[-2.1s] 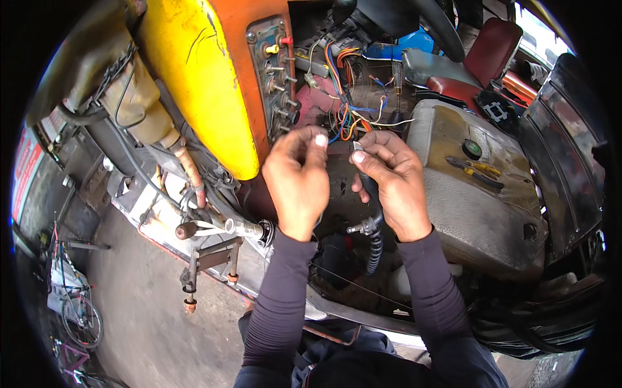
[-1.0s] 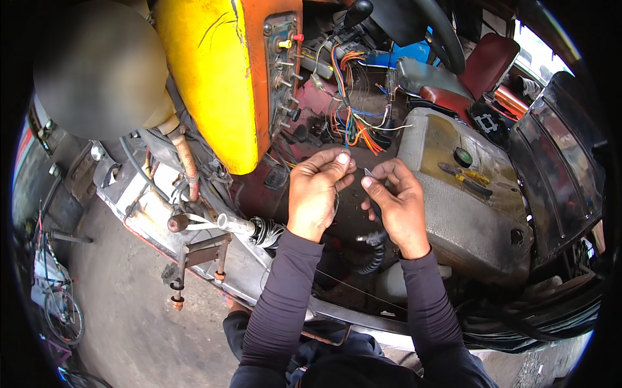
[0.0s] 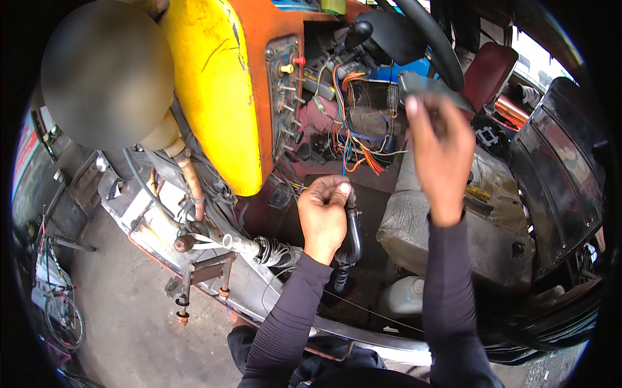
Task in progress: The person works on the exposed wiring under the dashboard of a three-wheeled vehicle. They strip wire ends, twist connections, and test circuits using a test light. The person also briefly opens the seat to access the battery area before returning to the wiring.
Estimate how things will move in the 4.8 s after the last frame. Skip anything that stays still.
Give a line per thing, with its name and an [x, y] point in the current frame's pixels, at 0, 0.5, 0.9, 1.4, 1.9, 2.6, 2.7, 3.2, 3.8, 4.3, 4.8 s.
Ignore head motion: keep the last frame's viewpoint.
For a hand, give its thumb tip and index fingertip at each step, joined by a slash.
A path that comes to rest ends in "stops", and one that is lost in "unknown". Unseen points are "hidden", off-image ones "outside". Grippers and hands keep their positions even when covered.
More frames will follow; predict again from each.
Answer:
black test light with coiled cord: [355, 231] [358, 230] [346, 224] [350, 223] [351, 222] [352, 223] [353, 223] [350, 223] [341, 220] [357, 207] [389, 198]
blue wire: [345, 165] [346, 161] [338, 159] [343, 155] [344, 157] [344, 155] [344, 156] [340, 156] [331, 154] [328, 155] hidden
orange wire: hidden hidden hidden hidden hidden hidden hidden hidden hidden [341, 164] [356, 163]
left hand: [345, 184]/[346, 181] [343, 180]/[344, 177] [336, 172]/[338, 171] [338, 171]/[340, 170] [340, 170]/[340, 167] [340, 170]/[341, 167] [340, 170]/[341, 167] [336, 170]/[337, 167] [324, 168]/[326, 165] [315, 161]/[319, 162] [341, 161]/[344, 157]
right hand: [409, 102]/[410, 107] [354, 32]/[354, 21] [347, 35]/[359, 24] [350, 42]/[362, 21] [358, 33]/[369, 19] [355, 34]/[373, 21] [356, 32]/[371, 12] [350, 38]/[373, 45] [344, 120]/[367, 110] [354, 214]/[356, 204] [384, 189]/[378, 188]

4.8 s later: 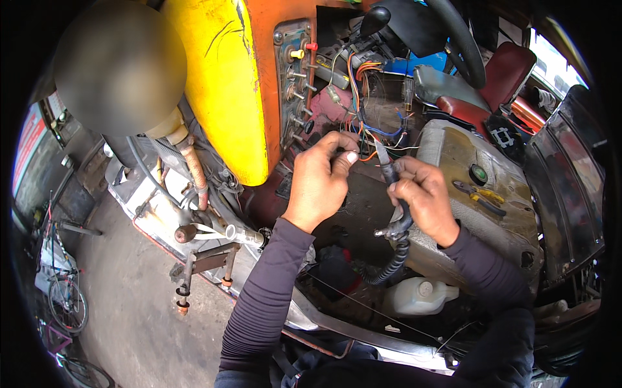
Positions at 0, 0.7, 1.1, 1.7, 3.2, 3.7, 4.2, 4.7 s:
black test light with coiled cord: [399, 196] [437, 176] [422, 186] [419, 185] [395, 189] [386, 186] [386, 184] hidden
black knobbed switch lever: [374, 20] [374, 20] [374, 20] [374, 20] [380, 19] [380, 10] [361, 24] [370, 20]
orange wire: [366, 157] [369, 133] [361, 133] [360, 130] [365, 131] [353, 131] [355, 130] hidden
left hand: [351, 154]/[354, 150] [384, 155]/[383, 151] [361, 149]/[362, 146] [363, 149]/[363, 146] [358, 138]/[358, 135] [350, 137]/[350, 134] [349, 137]/[349, 133] unknown
right hand: [394, 186]/[388, 184] [429, 158]/[413, 161] [416, 171]/[397, 172] [413, 174]/[398, 176] [386, 33]/[405, 28] [377, 11]/[386, 8] [350, 32]/[360, 10] [353, 24]/[375, 10]

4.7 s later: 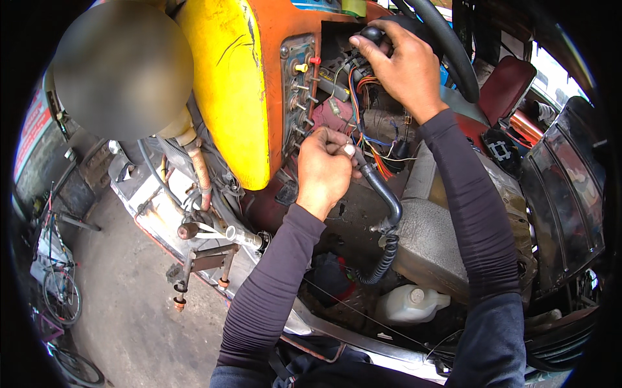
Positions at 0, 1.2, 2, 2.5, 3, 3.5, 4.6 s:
black test light with coiled cord: hidden [382, 190] [381, 189] [379, 186] [390, 180] [385, 211] [392, 199]
orange wire: hidden [353, 137] [353, 136] [352, 139] [352, 141] [349, 150] [356, 148]
right hand: [355, 40]/[376, 27] [366, 40]/[376, 18] [351, 49]/[366, 27] [359, 51]/[384, 37] [375, 181]/[384, 170] [367, 186]/[362, 176] [370, 177]/[370, 163]

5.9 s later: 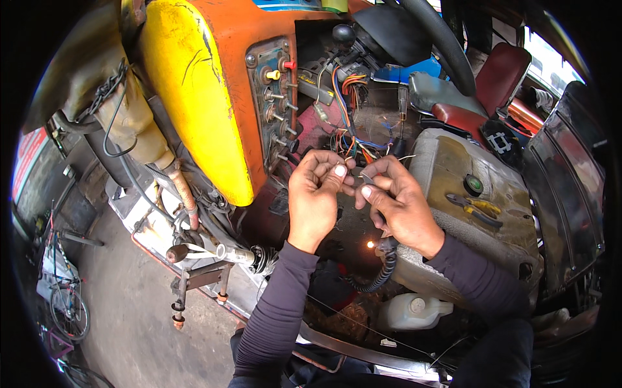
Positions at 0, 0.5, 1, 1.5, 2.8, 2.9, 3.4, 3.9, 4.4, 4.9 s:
black test light with coiled cord: [383, 213] [379, 218] [377, 220] [378, 221] stops
orange wire: [349, 158] [352, 164] [345, 163] [346, 164] [343, 163] [343, 163] [339, 163] [339, 163] [339, 163] [343, 177]
green wire: [358, 167] hidden hidden hidden [353, 178] stops
left hand: [342, 165]/[343, 162] [348, 172]/[347, 168] [341, 172]/[340, 168] [342, 173]/[340, 170] [341, 172]/[338, 170] [338, 171]/[336, 170] [333, 172]/[332, 169] [333, 173]/[332, 169] [325, 173]/[327, 169] [322, 173]/[323, 171]
right hand: [364, 187]/[364, 176] [361, 193]/[361, 180] [359, 197]/[358, 178] [359, 197]/[361, 179] [361, 196]/[362, 185] [361, 195]/[362, 185] [359, 199]/[359, 187] stops

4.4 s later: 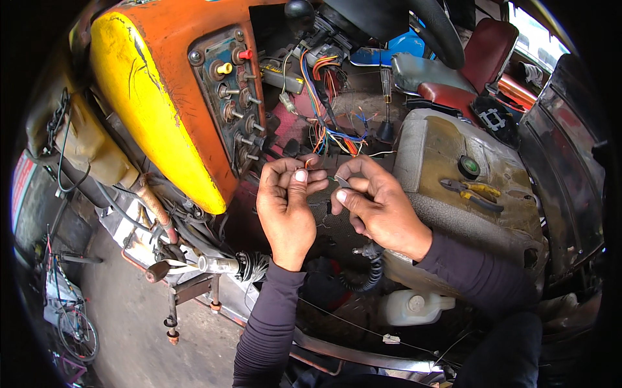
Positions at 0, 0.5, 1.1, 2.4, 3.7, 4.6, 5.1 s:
blue wire: hidden [313, 162] [300, 163] [306, 171] [303, 170] stops
orange wire: [313, 157] [318, 174] stops
green wire: [329, 170] [329, 173] [326, 175] [325, 181] stops
left hand: [300, 169]/[302, 165] [297, 170]/[298, 168] [283, 171]/[280, 159] [283, 177]/[282, 177] [279, 175]/[279, 176] stops

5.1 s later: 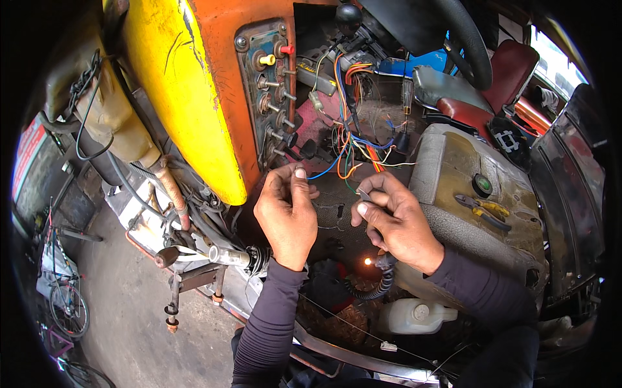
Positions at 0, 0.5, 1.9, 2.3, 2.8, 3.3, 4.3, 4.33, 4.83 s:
black test light with coiled cord: [379, 231] [377, 232] [378, 232] [378, 232] [361, 260] [357, 264] [347, 272] stops
blue wire: [324, 172] [324, 172] [325, 173] [325, 173] [326, 171] [322, 170] [312, 172] [310, 173] [326, 165]
left hand: [298, 171]/[300, 172] [298, 171]/[299, 171] [300, 172]/[303, 171] [299, 171]/[303, 171] [301, 171]/[305, 167] [303, 168]/[304, 163] [138, 334]/[139, 334] [141, 333]/[142, 333] [146, 343]/[145, 340]
right hand: [361, 208]/[359, 193] [359, 206]/[358, 193] [360, 209]/[358, 193] [361, 208]/[359, 193] [337, 259]/[337, 223] [318, 185]/[320, 167] [316, 179]/[316, 168] [316, 180]/[316, 169] [324, 179]/[321, 170]

